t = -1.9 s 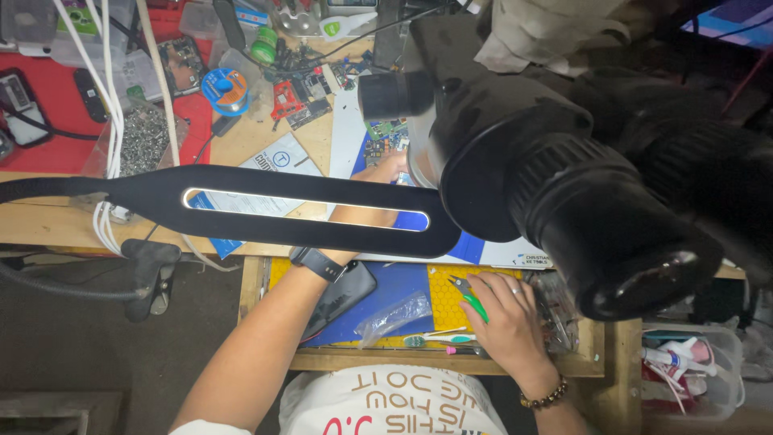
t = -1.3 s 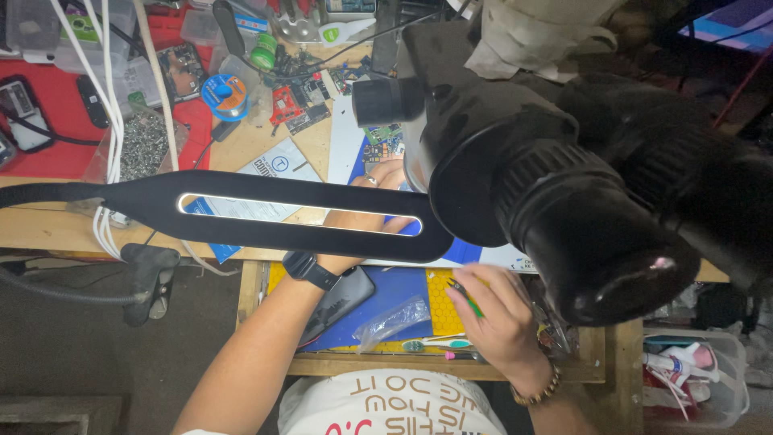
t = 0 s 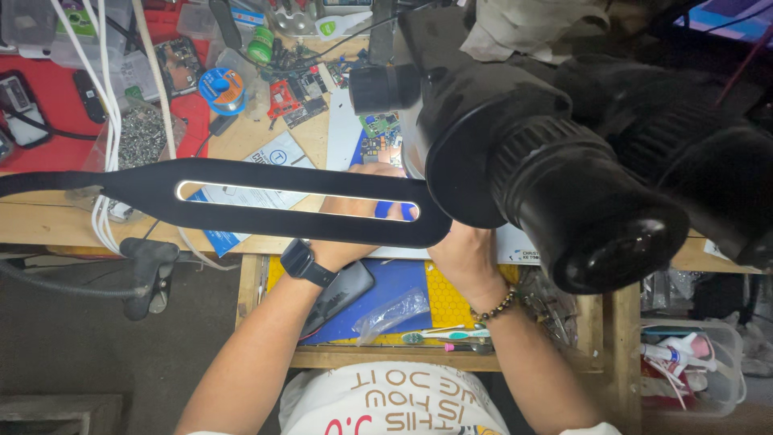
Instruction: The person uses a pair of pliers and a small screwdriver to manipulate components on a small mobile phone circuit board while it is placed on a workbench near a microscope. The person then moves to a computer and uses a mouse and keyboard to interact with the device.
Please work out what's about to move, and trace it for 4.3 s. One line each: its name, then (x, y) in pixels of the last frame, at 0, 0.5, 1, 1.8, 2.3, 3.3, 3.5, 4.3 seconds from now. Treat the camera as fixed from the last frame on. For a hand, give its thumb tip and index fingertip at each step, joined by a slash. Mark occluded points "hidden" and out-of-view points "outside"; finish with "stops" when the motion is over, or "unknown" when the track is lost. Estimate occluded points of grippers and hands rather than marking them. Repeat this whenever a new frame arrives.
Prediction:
left hand: (403, 206)/(399, 176) (392, 192)/(388, 164) (394, 198)/(389, 171) (403, 201)/(392, 166) (385, 186)/(390, 156) (384, 193)/(386, 149) (381, 196)/(379, 171) (379, 200)/(375, 199)
right hand: (418, 210)/(434, 184) (409, 213)/(411, 198) (410, 220)/(423, 193) (410, 208)/(427, 178) (408, 208)/(424, 181) (418, 214)/(428, 189) (417, 209)/(424, 195) (421, 207)/(434, 205)

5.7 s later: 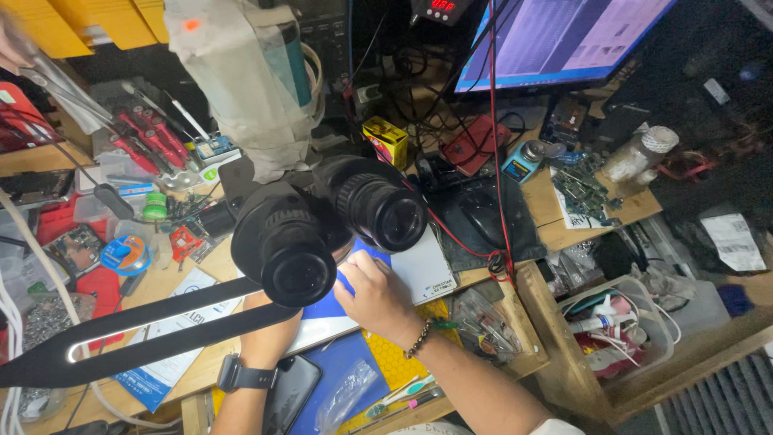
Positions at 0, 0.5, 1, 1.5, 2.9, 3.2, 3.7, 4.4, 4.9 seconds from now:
small phone circuit board: hidden hidden hidden (296, 254) (288, 259) (288, 255) (285, 259) (281, 264) (299, 272)
left hand: (299, 290)/(298, 287) (299, 290)/(298, 289) (310, 275)/(310, 275) (310, 281)/(297, 250) (273, 267)/(262, 249) (287, 268)/(270, 254) (293, 273)/(271, 256) (294, 270)/(272, 251) (296, 286)/(277, 263)
right hand: (337, 281)/(343, 275) (335, 281)/(343, 275) (332, 281)/(338, 268) (334, 278)/(337, 268) (320, 262)/(317, 250) (305, 238)/(304, 230) (327, 248)/(331, 243) (395, 223)/(398, 209) (330, 277)/(325, 255)

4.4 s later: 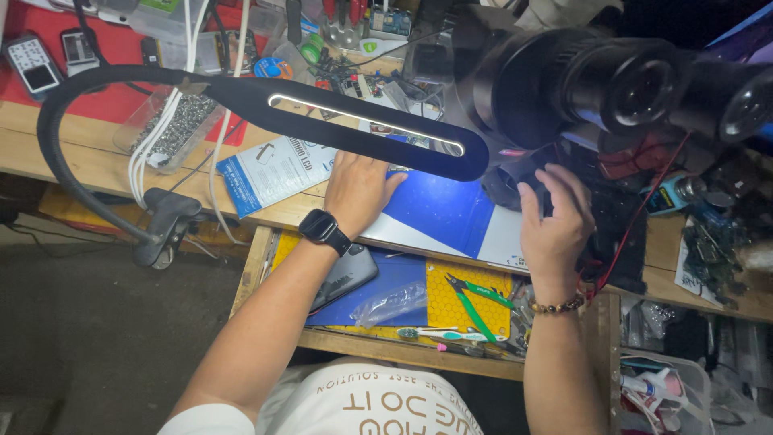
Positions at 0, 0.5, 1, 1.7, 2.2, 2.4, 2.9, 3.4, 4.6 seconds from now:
small phone circuit board: (397, 166) (410, 181) (415, 197) (424, 206) stops
left hand: (405, 177)/(397, 148) (399, 192)/(398, 161) (407, 214)/(400, 174) (409, 190)/(415, 181) (408, 194)/(414, 190) (410, 194)/(417, 193) (407, 197)/(413, 193) stops
right hand: (527, 184)/(542, 171) (433, 202)/(441, 179) (440, 200)/(438, 194) (439, 204)/(447, 192) (443, 203)/(451, 195) (443, 202)/(452, 196) (440, 203)/(446, 199) (439, 203)/(442, 197) (437, 204)/(439, 197)

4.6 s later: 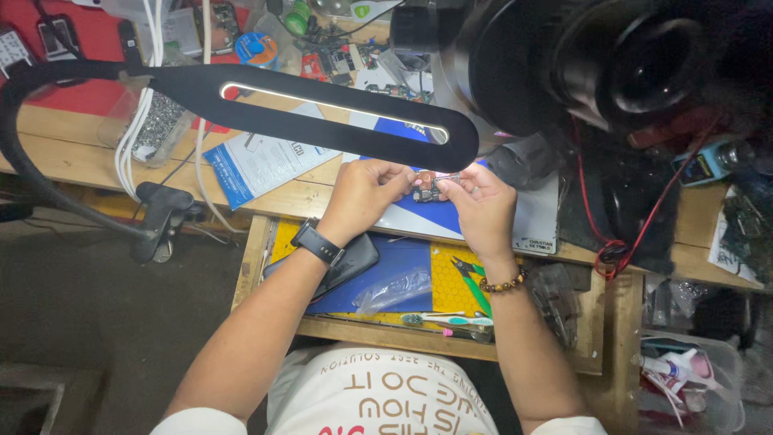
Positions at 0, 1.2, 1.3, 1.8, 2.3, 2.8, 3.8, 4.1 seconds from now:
left hand: (410, 174)/(411, 172) (419, 164)/(419, 161) (419, 162)/(420, 157) (421, 166)/(419, 158) (428, 154)/(423, 148) (430, 158)/(423, 147) (415, 170)/(423, 160) (422, 168)/(427, 153)
right hand: (441, 183)/(443, 174) (435, 174)/(442, 153) (434, 172)/(442, 151) (436, 172)/(444, 162) (446, 172)/(455, 154) (447, 172)/(454, 157) (444, 180)/(452, 173) (447, 176)/(457, 175)

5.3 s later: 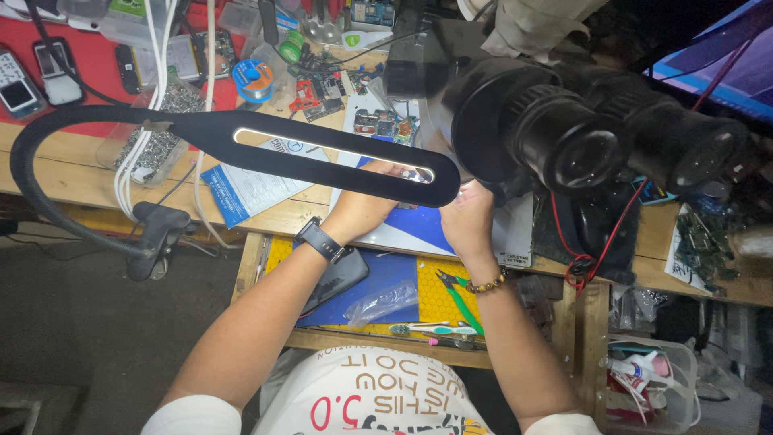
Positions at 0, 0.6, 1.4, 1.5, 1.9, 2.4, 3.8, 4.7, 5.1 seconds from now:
left hand: (415, 185)/(421, 168) (415, 185)/(421, 163) (420, 193)/(420, 170) (419, 199)/(417, 170) (416, 188)/(418, 169) (417, 183)/(417, 170) (419, 197)/(413, 185) (391, 139)/(386, 138) (389, 175)/(385, 138)
right hand: (434, 183)/(439, 191) (431, 180)/(439, 200) (413, 194)/(422, 187) (417, 193)/(423, 185) (409, 187)/(415, 175) (411, 190)/(414, 178) (533, 367)/(529, 363) (465, 341)/(467, 320) (601, 272)/(598, 268)

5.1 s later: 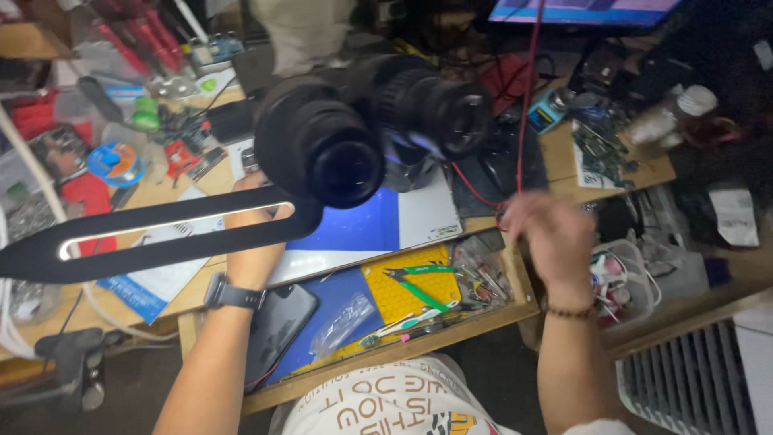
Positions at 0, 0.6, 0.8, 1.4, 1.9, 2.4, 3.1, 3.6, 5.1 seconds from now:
small phone circuit board: hidden hidden hidden hidden hidden (295, 209) (293, 209) (290, 209) (297, 189)
left hand: (291, 201)/(271, 168) (307, 209)/(283, 176) (306, 208)/(286, 174) (318, 208)/(296, 199) (319, 211)/(300, 208) (318, 211)/(289, 214) (317, 212)/(286, 217) (319, 210)/(280, 209) (313, 213)/(292, 183)
right hand: (516, 211)/(511, 209) (487, 160)/(498, 131) (485, 160)/(499, 139) (486, 162)/(493, 140) (491, 165)/(491, 145) (490, 166)/(498, 148) stops

